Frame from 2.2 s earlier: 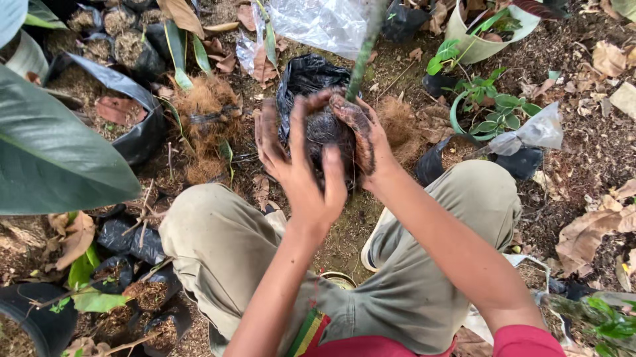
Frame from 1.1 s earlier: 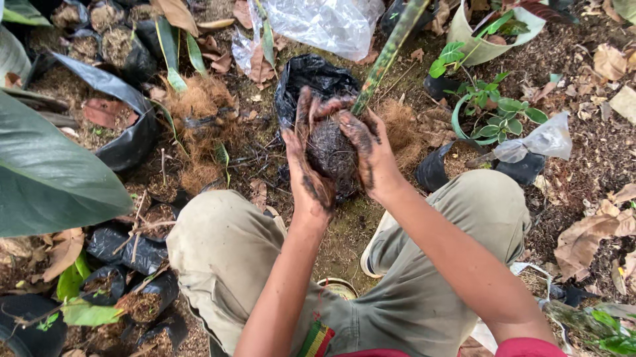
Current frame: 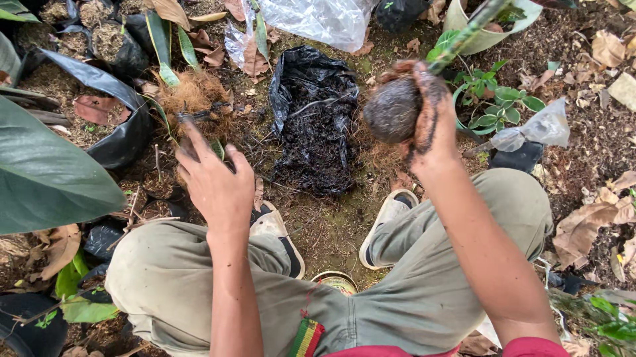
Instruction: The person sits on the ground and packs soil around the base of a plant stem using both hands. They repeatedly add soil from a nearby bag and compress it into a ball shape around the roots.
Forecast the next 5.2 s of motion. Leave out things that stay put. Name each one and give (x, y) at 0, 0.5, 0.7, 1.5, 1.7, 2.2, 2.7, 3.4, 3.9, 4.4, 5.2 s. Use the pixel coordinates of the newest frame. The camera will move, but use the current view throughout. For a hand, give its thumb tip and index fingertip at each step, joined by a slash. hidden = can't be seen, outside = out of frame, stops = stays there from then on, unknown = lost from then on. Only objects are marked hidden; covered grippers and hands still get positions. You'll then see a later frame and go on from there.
snake plant with soil root ball: (395, 109) (358, 138) (367, 135) (380, 128) (400, 117) (377, 123) (331, 143) (323, 139) (327, 146) (332, 148) (286, 169)
left hand: (230, 146)/(189, 122) (308, 148)/(306, 142) (300, 145)/(305, 147) (268, 144)/(264, 161) (242, 154)/(233, 162) (243, 154)/(234, 139) (327, 151)/(318, 112) (308, 126)/(296, 88) (331, 146)/(316, 103) (310, 130)/(301, 103) (268, 143)/(279, 143)
right hand: (418, 66)/(404, 66) (372, 101)/(356, 97) (382, 100)/(371, 95) (393, 88)/(379, 87) (422, 79)/(406, 80) (392, 87)/(381, 87) (344, 117)/(337, 112) (333, 124)/(326, 106) (332, 130)/(325, 114) (336, 123)/(329, 112) (337, 108)/(345, 90)

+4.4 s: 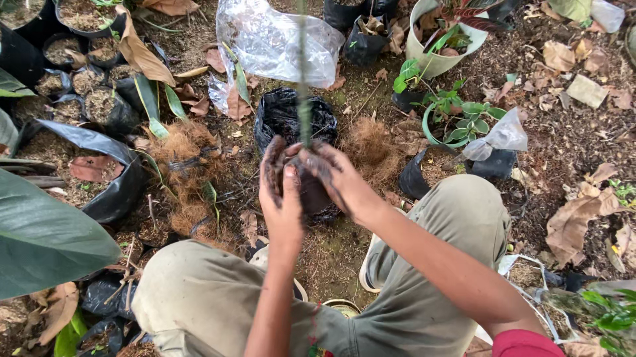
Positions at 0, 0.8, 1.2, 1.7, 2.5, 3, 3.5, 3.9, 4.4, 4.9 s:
snake plant with soil root ball: (310, 181) (270, 207) (272, 203) (274, 188) (296, 140) (306, 123) (344, 124) (347, 120) (350, 116) (345, 119)
left hand: (285, 169)/(275, 145) (251, 184)/(261, 183) (251, 181)/(264, 179) (252, 164)/(260, 163) (277, 107)/(285, 113) (289, 92)/(296, 100) (353, 118)/(339, 84) (341, 110)/(341, 81) (330, 108)/(337, 77) (333, 117)/(327, 83)
right hand: (310, 158)/(304, 148) (317, 141)/(322, 123) (316, 137)/(321, 126) (309, 112)/(306, 110) (338, 102)/(326, 96) (309, 143)/(310, 105) (357, 107)/(337, 113) (364, 88)/(340, 86) (367, 83)/(342, 94) (354, 95)/(338, 103)

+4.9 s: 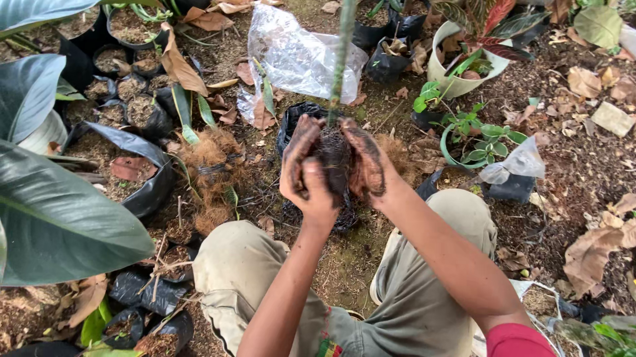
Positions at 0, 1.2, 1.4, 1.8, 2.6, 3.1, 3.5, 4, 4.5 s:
snake plant with soil root ball: (331, 157) (339, 146) (357, 144) (353, 145) (351, 150) (353, 151) (364, 142) (366, 146) (359, 141)
left hand: (315, 159)/(311, 125) (312, 139)/(314, 112) (356, 150)/(349, 117) (333, 143)/(324, 112) (357, 143)/(354, 115) (358, 140)/(358, 119) (363, 144)/(339, 113) (372, 151)/(352, 115) (367, 147)/(334, 113)
right hand: (342, 132)/(328, 138) (359, 114)/(340, 123) (366, 110)/(351, 119) (362, 110)/(343, 125) (366, 131)/(352, 119) (367, 121)/(352, 117) (371, 115)/(356, 113) (371, 114)/(359, 119) (365, 114)/(350, 119)

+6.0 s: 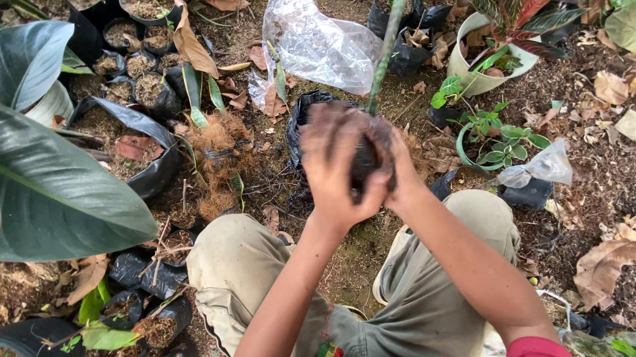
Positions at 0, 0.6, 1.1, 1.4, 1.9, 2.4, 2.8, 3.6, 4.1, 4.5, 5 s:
snake plant with soil root ball: (365, 154) (346, 153) (343, 155) (359, 150) (366, 147) (365, 149) (369, 146) (357, 144) (343, 147) (335, 152) (331, 163)
left hand: (370, 161)/(339, 113) (338, 153)/(332, 111) (349, 156)/(329, 118) (356, 152)/(325, 106) (374, 164)/(339, 111) (365, 165)/(333, 118) (382, 163)/(352, 115) (339, 139)/(317, 104) (340, 146)/(313, 109) (320, 141)/(312, 111) (299, 161)/(309, 123)
right hand: (379, 122)/(361, 117) (370, 132)/(352, 124) (367, 137)/(344, 125) (376, 113)/(360, 108) (382, 109)/(367, 111) (377, 111)/(360, 111) (381, 111)/(363, 110) (380, 120)/(364, 125) (355, 119)/(338, 126) (346, 129)/(333, 123) (348, 135)/(331, 135)

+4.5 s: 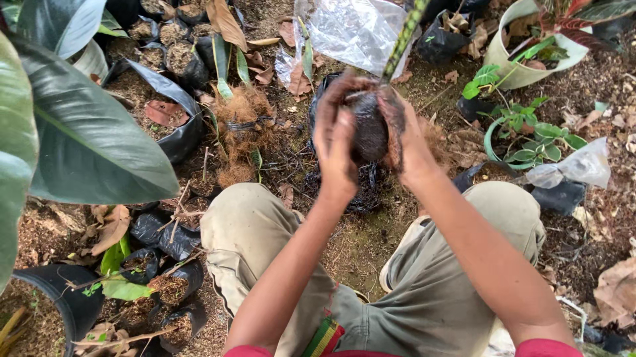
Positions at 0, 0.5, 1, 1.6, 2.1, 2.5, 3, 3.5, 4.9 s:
snake plant with soil root ball: (367, 124) (362, 134) (357, 128) (293, 152) (284, 159) (280, 161) (302, 163) (305, 161) (313, 155)
left hand: (354, 108)/(347, 78) (331, 124)/(345, 86) (333, 104)/(345, 87) (262, 132)/(284, 119) (251, 140)/(274, 126) (248, 143)/(273, 131) (270, 143)/(295, 134) (273, 140)/(298, 128) (314, 152)/(293, 121)
right hand: (382, 100)/(367, 95) (382, 107)/(364, 107) (373, 106)/(370, 96) (364, 138)/(367, 140) (325, 188)/(323, 173) (321, 191)/(321, 174) (374, 187)/(387, 182) (392, 182)/(389, 182) (324, 125)/(316, 129)

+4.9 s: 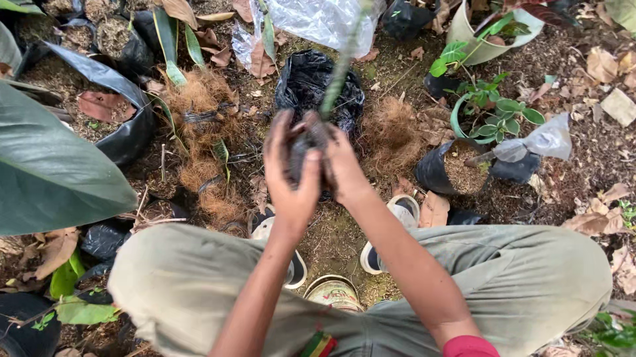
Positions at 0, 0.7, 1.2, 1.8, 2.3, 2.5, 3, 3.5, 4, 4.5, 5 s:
snake plant with soil root ball: (308, 155) (277, 162) (283, 166) (278, 164) (279, 166) (279, 165) (279, 168) (280, 164) (277, 160) (285, 149) (335, 158)
left hand: (314, 154)/(286, 119) (252, 147)/(267, 141) (263, 155)/(275, 148) (257, 154)/(269, 147) (256, 155)/(269, 148) (256, 155)/(267, 146) (254, 155)/(267, 147) (255, 150)/(270, 144) (248, 143)/(274, 135) (263, 133)/(273, 128) (301, 141)/(316, 129)
right hand: (316, 120)/(305, 123) (301, 95)/(306, 74) (288, 100)/(297, 83) (301, 103)/(294, 89) (294, 108)/(289, 96) (302, 115)/(298, 105) (312, 131)/(310, 117) (327, 155)/(326, 146) (324, 130)/(318, 130) (292, 142)/(284, 132) (354, 127)/(334, 129)

